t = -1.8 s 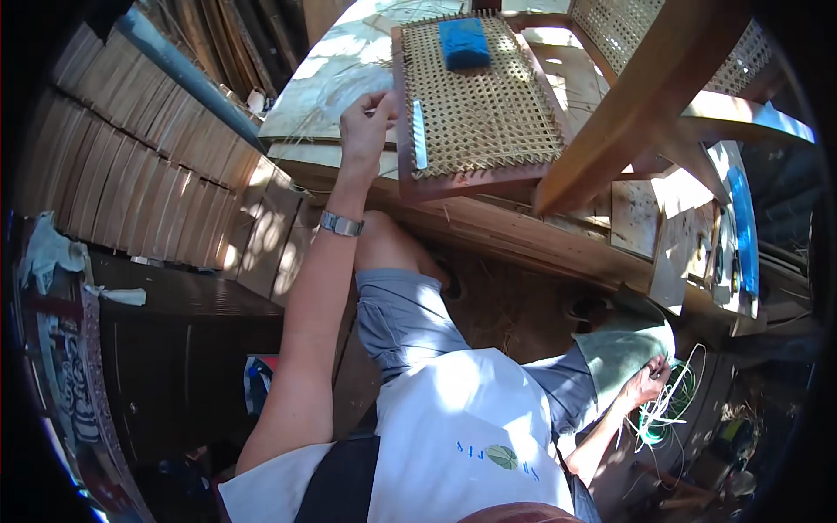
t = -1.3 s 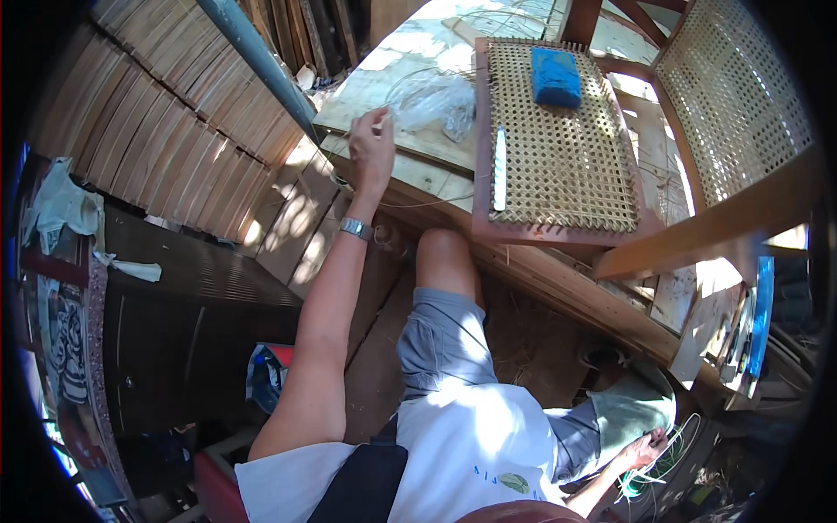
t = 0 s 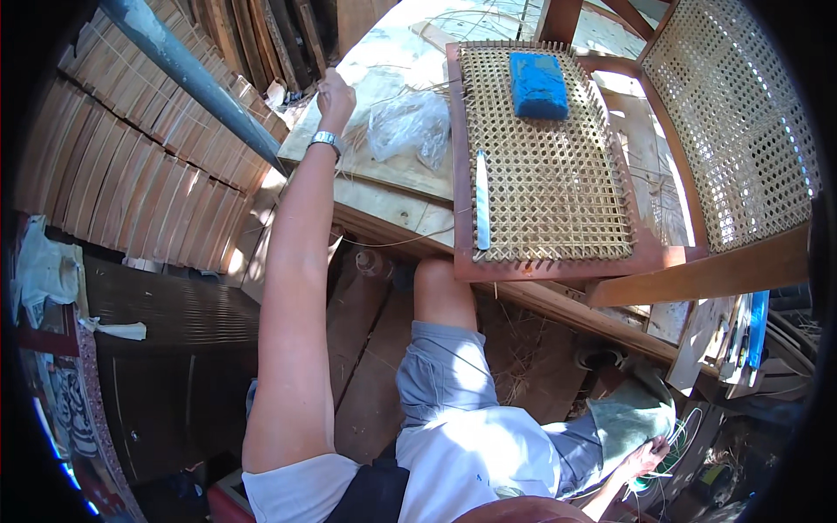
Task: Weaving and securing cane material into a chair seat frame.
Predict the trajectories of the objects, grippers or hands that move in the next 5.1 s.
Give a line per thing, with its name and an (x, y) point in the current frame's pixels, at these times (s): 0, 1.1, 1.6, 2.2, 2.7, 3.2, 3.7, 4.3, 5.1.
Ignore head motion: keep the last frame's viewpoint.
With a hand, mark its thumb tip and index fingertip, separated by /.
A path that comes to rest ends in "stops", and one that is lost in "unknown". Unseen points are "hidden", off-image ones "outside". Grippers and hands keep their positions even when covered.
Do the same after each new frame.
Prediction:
black-handled knife: hidden (622, 391) (614, 398) (605, 386) (595, 385) (578, 394) (567, 395) (695, 392) hidden
short cane strand: hidden (552, 383) (517, 377) (515, 369) (515, 367) (508, 373) (500, 369) (538, 373) (582, 376)
black-handled scissors: (737, 339) (737, 339) (737, 339) (737, 339) (737, 339) (737, 339) (737, 339) (737, 339) (735, 365)
left hand: (348, 85)/(341, 79) (508, 392)/(513, 395) (456, 376)/(463, 377) (462, 372)/(472, 364) (467, 358)/(477, 356) (470, 356)/(479, 355) (460, 347)/(468, 352) (494, 355)/(498, 358) (571, 385)/(570, 382)
right hand: (662, 437)/(663, 439) (597, 369)/(590, 361) (593, 377)/(582, 373) (585, 369)/(577, 374) (572, 373)/(564, 378) (559, 383)/(546, 390) (548, 384)/(536, 391) (694, 378)/(696, 374) (732, 370)/(726, 372)

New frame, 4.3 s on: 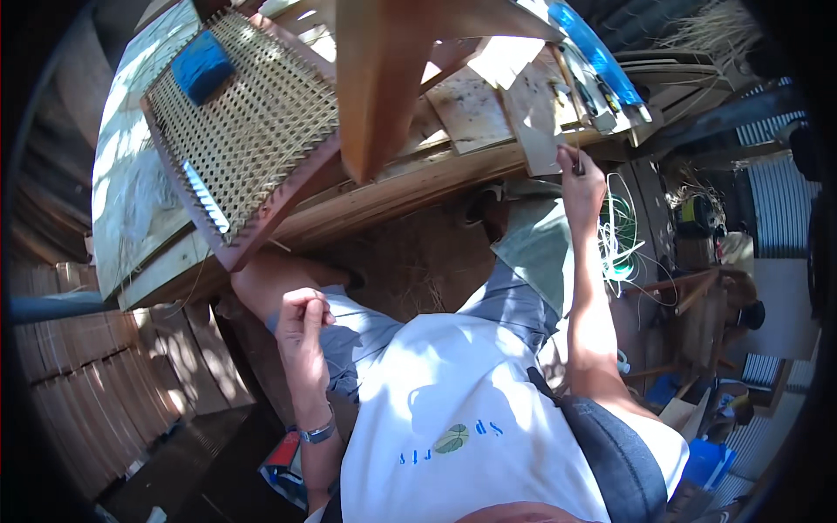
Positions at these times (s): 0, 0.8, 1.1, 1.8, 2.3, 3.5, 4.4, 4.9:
black-handled knife: (578, 162) hidden hidden hidden hidden (441, 196) (437, 84) (408, 61)
short cane strand: (376, 278) (426, 244) (453, 200) (438, 224) (352, 248) (392, 217) (263, 102) (327, 116)
black-handled scissors: (591, 94) (608, 112) (531, 238) (491, 250) (544, 116) (496, 114) hidden hidden
left hand: (316, 299)/(322, 299) (419, 261)/(419, 259) (446, 221)/(445, 219) (438, 229)/(438, 227) (240, 260)/(234, 258) (372, 241)/(374, 242) (254, 120)/(257, 125) (317, 120)/(314, 129)
right hand: (563, 152)/(564, 147) (608, 118)/(604, 124) (526, 260)/(523, 273) (486, 282)/(498, 287) (544, 129)/(559, 123) (425, 223)/(414, 200) (451, 78)/(450, 58) (417, 34)/(416, 36)

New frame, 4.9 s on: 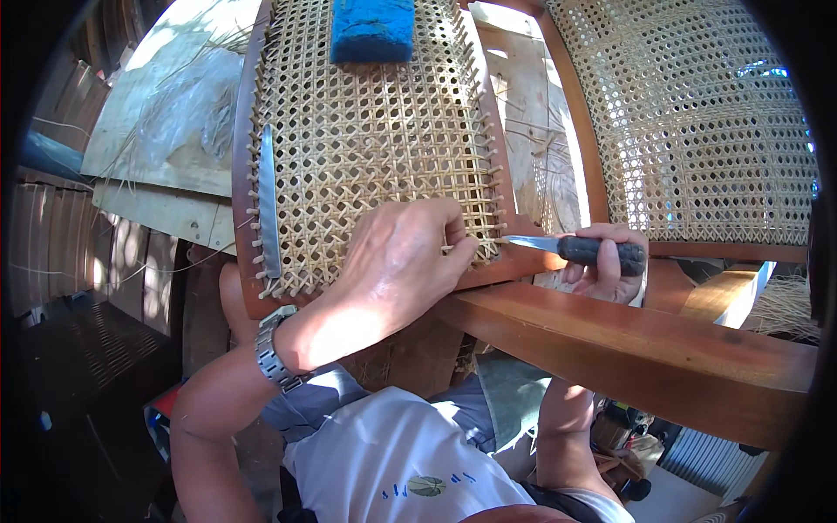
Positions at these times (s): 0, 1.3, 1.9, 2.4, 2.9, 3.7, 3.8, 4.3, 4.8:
short cane strand: (473, 243) (480, 246) hidden hidden (491, 268) (491, 260) (491, 278) (503, 238) (500, 247)
left hand: (463, 239)/(449, 239) (462, 246)/(451, 252) (460, 241)/(450, 248) (470, 235)/(457, 229) (470, 267)/(472, 260) (471, 266)/(476, 258) (474, 268)/(480, 261) (497, 237)/(502, 225) (486, 249)/(492, 237)
right hand: (607, 241)/(600, 233) (596, 224)/(582, 224) (594, 226)/(593, 221) (605, 233)/(603, 231) (612, 221)/(591, 223) (573, 203)/(562, 216) stops

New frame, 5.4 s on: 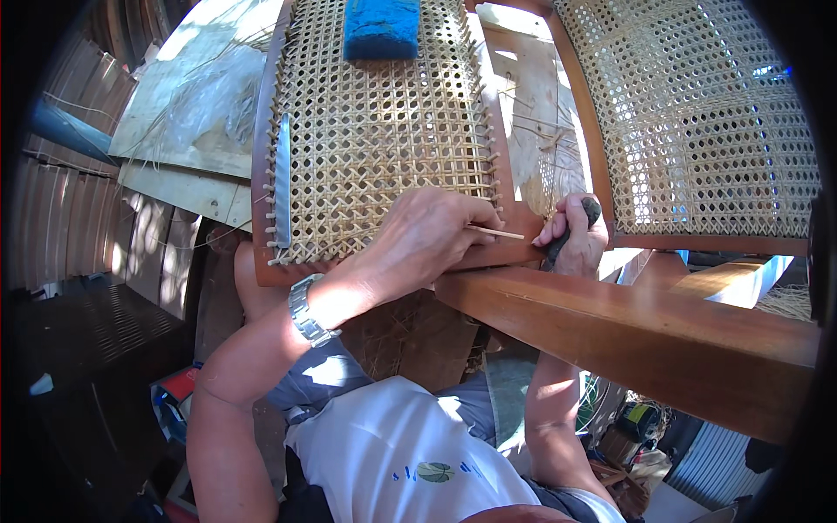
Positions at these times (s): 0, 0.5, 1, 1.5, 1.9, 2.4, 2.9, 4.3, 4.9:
black-handled knife: (566, 233) (567, 233) (595, 343) hidden hidden hidden hidden hidden hidden
short cane strand: (492, 231) (501, 257) (483, 211) (489, 199) (499, 207) (500, 215) (497, 209) hidden (311, 372)
wooden-handled hammer: hidden hidden hidden (641, 279) (654, 339) (586, 247) (564, 233) (607, 243) (641, 279)
left hand: (482, 235)/(490, 226) (477, 242)/(488, 232) (476, 227)/(487, 217) (479, 229)/(489, 215) (485, 234)/(493, 222) (487, 240)/(491, 229) (485, 242)/(491, 228) (447, 116)/(454, 119) (241, 280)/(276, 263)
right hand: (571, 195)/(561, 205) (569, 197)/(558, 210) (592, 321)/(585, 308) (635, 287)/(641, 284) (639, 349)/(633, 347) (587, 333)/(593, 319) (605, 307)/(613, 290) (606, 323)/(613, 313) (637, 285)/(643, 288)

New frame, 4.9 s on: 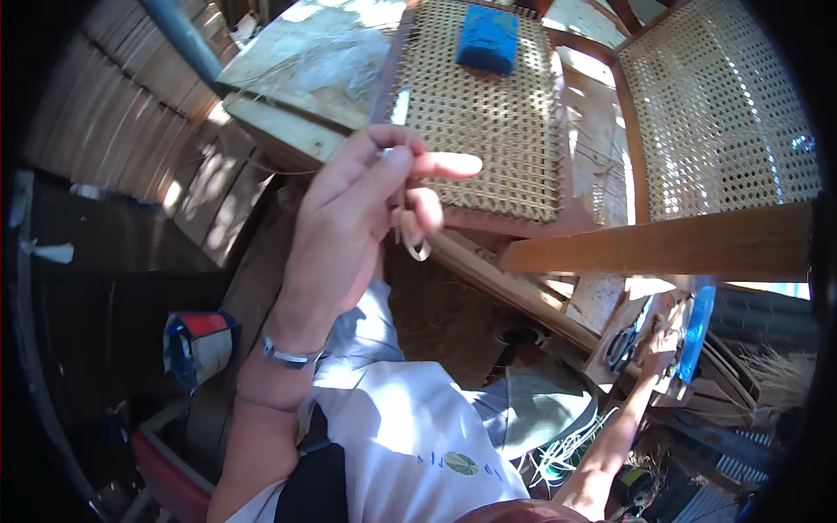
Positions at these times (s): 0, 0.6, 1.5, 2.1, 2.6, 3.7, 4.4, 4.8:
black-handled knife: hidden hidden (596, 268) (609, 233) (603, 228) (608, 223) (607, 213) (610, 225)
short cane strand: (412, 245) (380, 296) hidden hidden hidden (546, 222) stops
left hand: (393, 147)/(419, 149) (378, 189)/(399, 187) (536, 206)/(522, 206) (525, 207)/(516, 212) (529, 204)/(519, 208) (533, 204)/(520, 207) (538, 210)/(526, 210) (537, 211)/(528, 206)
right hand: (662, 325)/(667, 330) (677, 336)/(678, 334) (636, 295)/(636, 290) (609, 222)/(615, 221) (605, 216)/(605, 217) (606, 209)/(611, 210) (602, 199)/(608, 200) (614, 208)/(617, 214)

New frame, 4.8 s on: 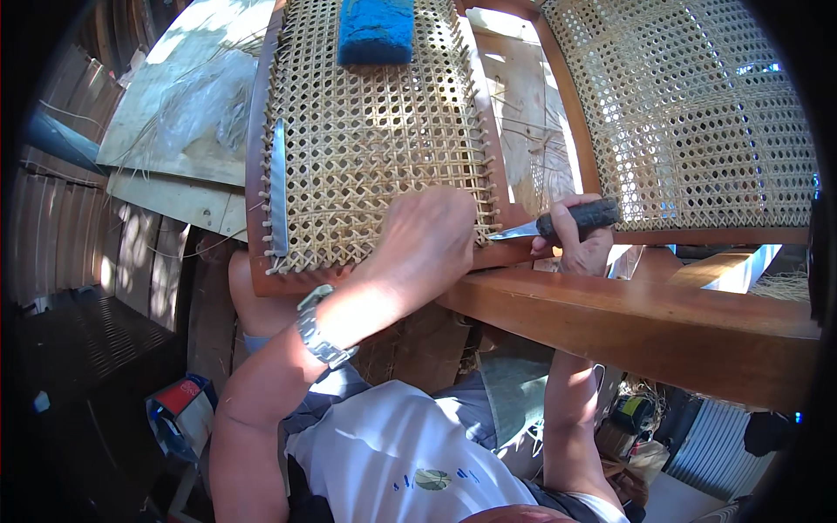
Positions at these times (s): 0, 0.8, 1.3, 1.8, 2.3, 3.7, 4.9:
black-handled knife: (560, 222) (540, 229) (568, 223) (570, 231) (557, 230) (542, 220) (553, 220)
short cane strand: (481, 239) (479, 244) (466, 251) (452, 262) (453, 261) (444, 265) (453, 261)
left hand: (470, 233)/(458, 228) (458, 279)/(464, 266) (447, 283)/(439, 270) (442, 224)/(441, 218) (432, 214)/(432, 202) (494, 222)/(502, 204) (428, 231)/(435, 264)
right hand: (561, 203)/(566, 208) (502, 237)/(506, 232) (528, 227)/(531, 224) (534, 216)/(538, 195) (535, 210)/(533, 203) (512, 209)/(517, 209) (510, 217)/(515, 215)

